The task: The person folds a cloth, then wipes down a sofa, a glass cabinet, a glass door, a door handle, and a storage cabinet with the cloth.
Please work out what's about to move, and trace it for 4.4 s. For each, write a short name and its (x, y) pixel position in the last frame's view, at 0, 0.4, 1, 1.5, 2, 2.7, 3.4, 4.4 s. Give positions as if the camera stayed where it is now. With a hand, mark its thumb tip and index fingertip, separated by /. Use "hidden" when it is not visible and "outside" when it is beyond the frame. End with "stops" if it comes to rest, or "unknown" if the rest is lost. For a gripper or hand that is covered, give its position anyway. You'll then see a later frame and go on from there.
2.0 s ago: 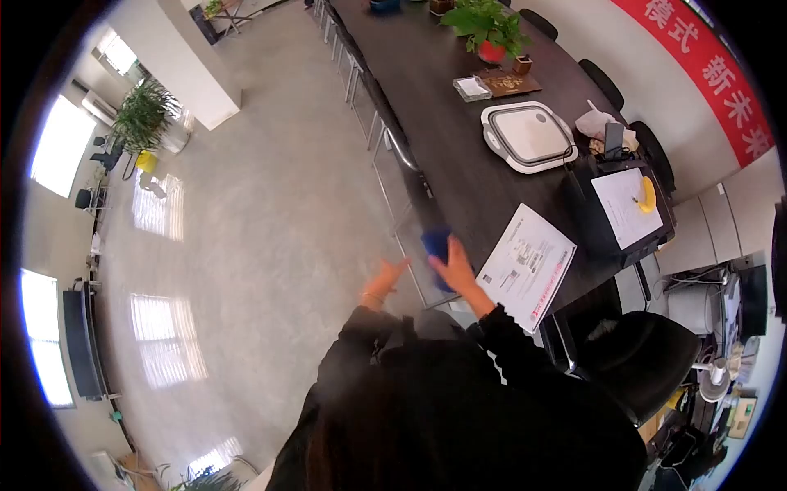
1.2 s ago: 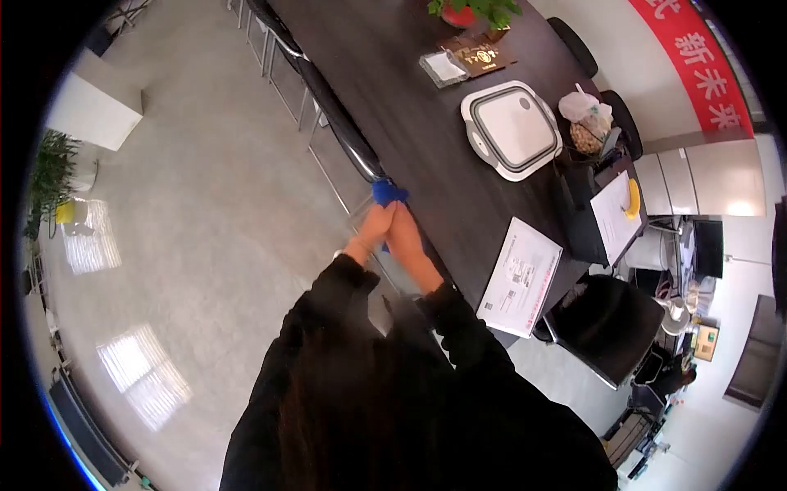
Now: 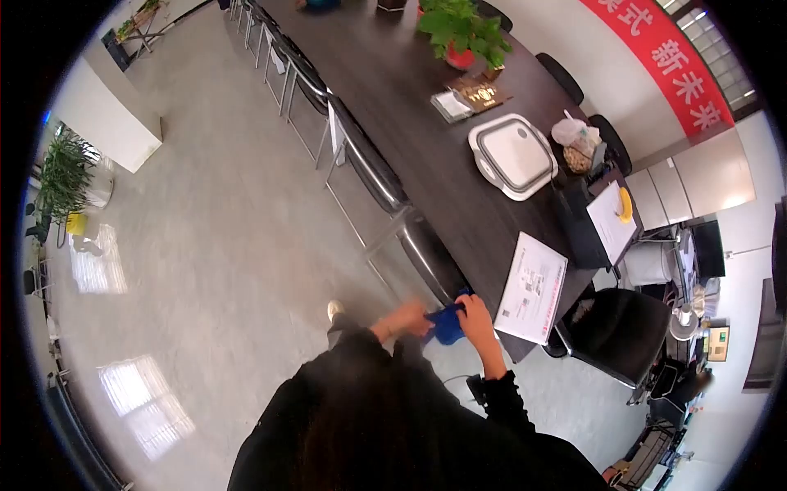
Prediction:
blue cloth: (446, 323) (331, 252) (363, 160) (377, 136) (347, 100) (364, 136) (352, 117) (283, 106)
left hand: (434, 324)/(428, 325) (320, 276)/(316, 262) (336, 153)/(334, 148) (371, 131)/(372, 150) (336, 96)/(334, 109) (359, 130)/(359, 142) (342, 125)/(341, 134) (268, 115)/(272, 110)
right hand: (460, 310)/(460, 301) (356, 264)/(359, 253) (395, 141)/(404, 131) (365, 148)/(374, 133) (328, 97)/(338, 87) (357, 142)/(366, 127) (334, 113)/(344, 97) (298, 106)/(306, 101)

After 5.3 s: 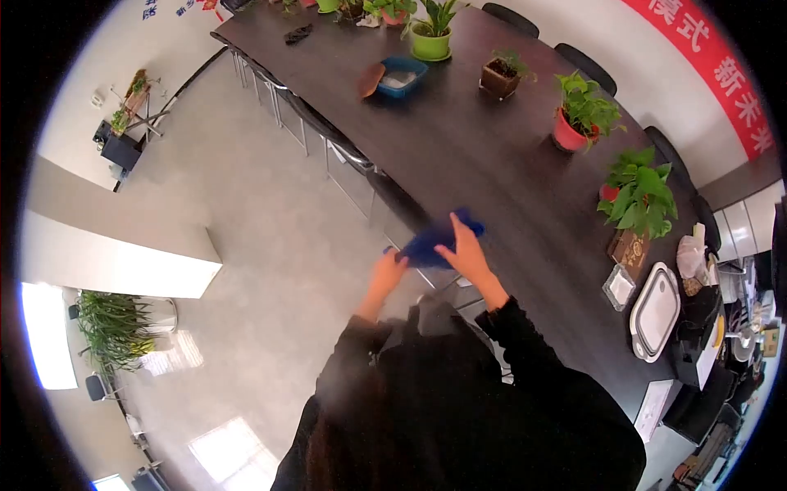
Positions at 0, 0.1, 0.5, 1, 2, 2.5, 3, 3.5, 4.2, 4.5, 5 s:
blue cloth: (435, 242) (434, 236) (411, 210) (384, 168) (411, 200) (416, 212) (452, 256) (352, 228) (261, 180) (280, 147) (312, 109)
left hand: (407, 260)/(403, 257) (403, 249)/(398, 251) (377, 219)/(377, 226) (375, 164)/(385, 178) (386, 192)/(387, 202) (411, 208)/(413, 216) (451, 258)/(454, 266) (347, 236)/(344, 221) (250, 210)/(247, 204) (264, 166)/(266, 164) (301, 122)/(296, 127)
right hand: (441, 243)/(452, 217) (430, 253)/(442, 226) (396, 220)/(405, 196) (374, 182)/(377, 163) (380, 203)/(388, 179) (404, 222)/(422, 200) (457, 272)/(458, 253) (361, 234)/(366, 210) (265, 178)/(270, 171) (288, 129)/(292, 124) (305, 108)/(319, 94)

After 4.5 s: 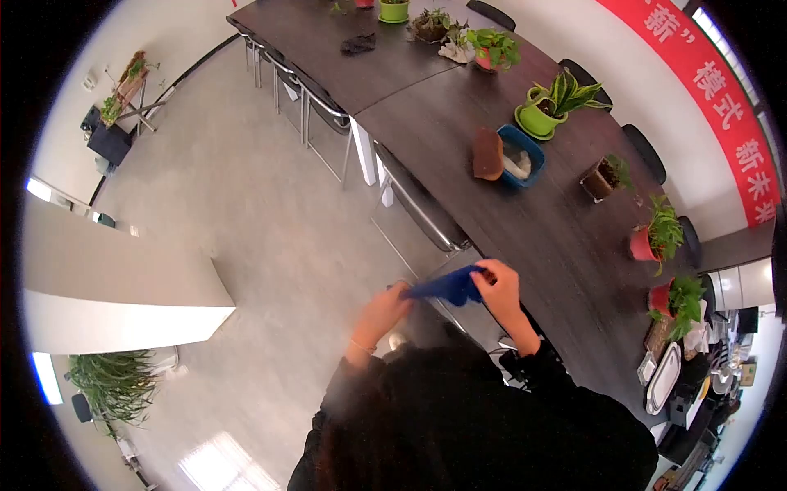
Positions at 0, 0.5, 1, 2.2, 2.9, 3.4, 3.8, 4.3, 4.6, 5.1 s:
blue cloth: (448, 287) (434, 193) (399, 151) (406, 165) (431, 208) (390, 199) (284, 160) (279, 127) (291, 91) (297, 54)
left hand: (412, 302)/(407, 292) (417, 207)/(400, 206) (388, 150)/(391, 159) (399, 165)/(400, 173) (422, 210)/(420, 219) (385, 196)/(387, 191) (282, 171)/(276, 157) (265, 149)/(265, 143) (274, 111)/(275, 104) (280, 64)/(282, 69)
right hand: (474, 275)/(477, 266) (433, 195)/(448, 177) (387, 169)/(396, 147) (402, 179)/(410, 164) (440, 228)/(451, 211) (400, 190)/(387, 172) (298, 161)/(300, 153) (297, 111)/(295, 107) (310, 75)/(308, 73) (313, 34)/(317, 29)

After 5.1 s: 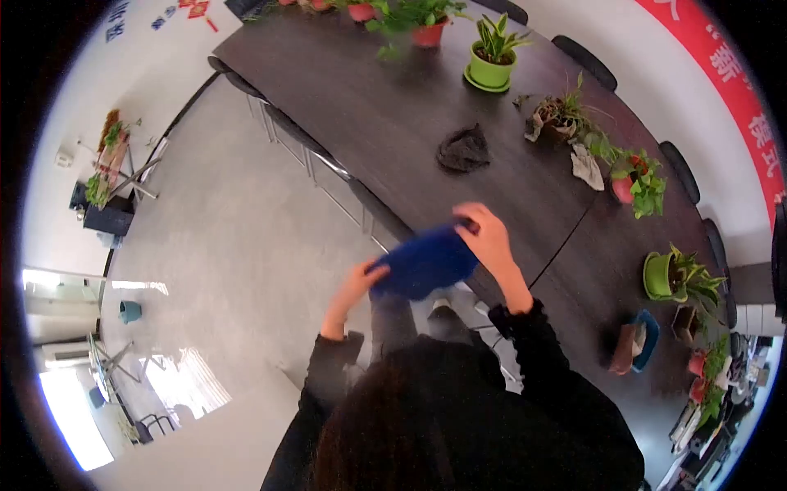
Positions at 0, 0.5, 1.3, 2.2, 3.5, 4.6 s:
blue cloth: (424, 263) (404, 214) (431, 248) (375, 193) (311, 263) (189, 244)
left hand: (386, 269)/(385, 266) (394, 219)/(397, 225) (424, 250)/(427, 258) (365, 193)/(364, 198) (308, 280)/(310, 256) (196, 272)/(193, 274)
right hand: (457, 232)/(458, 211) (392, 240)/(400, 216) (430, 272)/(439, 246) (363, 208)/(370, 185) (328, 269)/(323, 250) (186, 220)/(179, 220)

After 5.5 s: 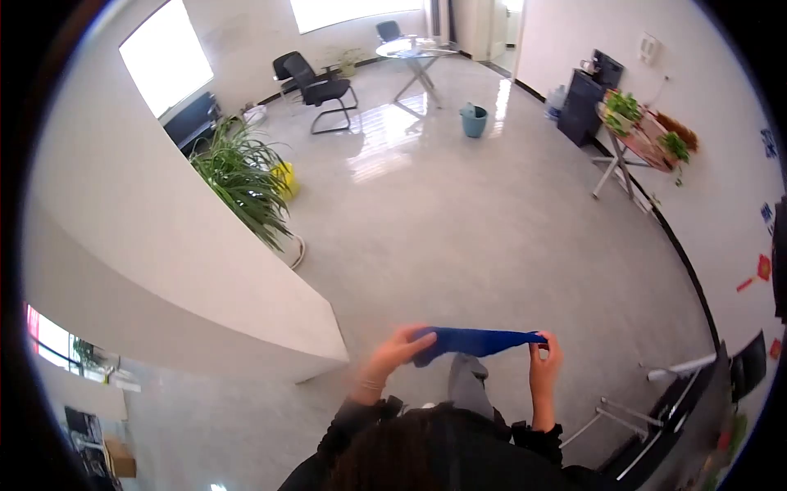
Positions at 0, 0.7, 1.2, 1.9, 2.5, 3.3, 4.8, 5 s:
blue cloth: (473, 341) (393, 158) (357, 106) (320, 74) (283, 77) (252, 86) (202, 102) (198, 102)
left hand: (431, 334)/(435, 336) (353, 169)/(364, 165) (331, 108)/(344, 107) (310, 78)/(304, 81) (275, 78)/(270, 79) (246, 84)/(243, 85) (197, 109)/(197, 111) (190, 110)/(191, 111)
right hand: (532, 341)/(537, 335) (409, 128)/(398, 137) (373, 93)/(371, 100) (336, 66)/(334, 67) (298, 71)/(299, 73) (261, 85)/(265, 87) (205, 94)/(206, 95) (202, 95)/(202, 96)

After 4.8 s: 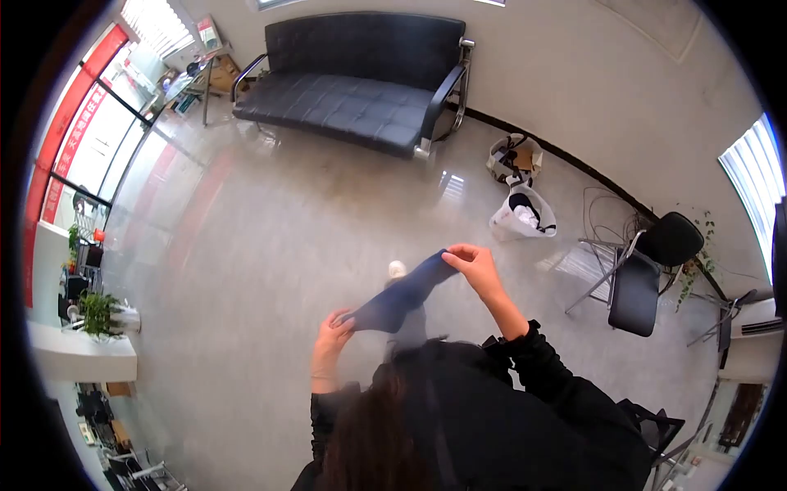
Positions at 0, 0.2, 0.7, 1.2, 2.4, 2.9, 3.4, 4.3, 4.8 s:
blue cloth: (400, 297) (384, 220) (400, 97) (422, 75) (447, 80) (461, 64) (443, 88) (454, 72) (446, 82)
left hand: (351, 320)/(349, 310) (322, 237)/(327, 229) (356, 87)/(358, 87) (384, 78)/(386, 77) (443, 80)/(441, 83) (460, 62)/(455, 66) (441, 86)/(438, 88) (453, 71)/(449, 74) (444, 81)/(441, 84)
right hand: (446, 257)/(447, 254) (431, 190)/(430, 183) (450, 92)/(452, 88) (456, 82)/(455, 80) (446, 79)/(456, 82) (460, 63)/(466, 66) (443, 88)/(451, 91) (454, 72)/(462, 73) (447, 81)/(456, 82)

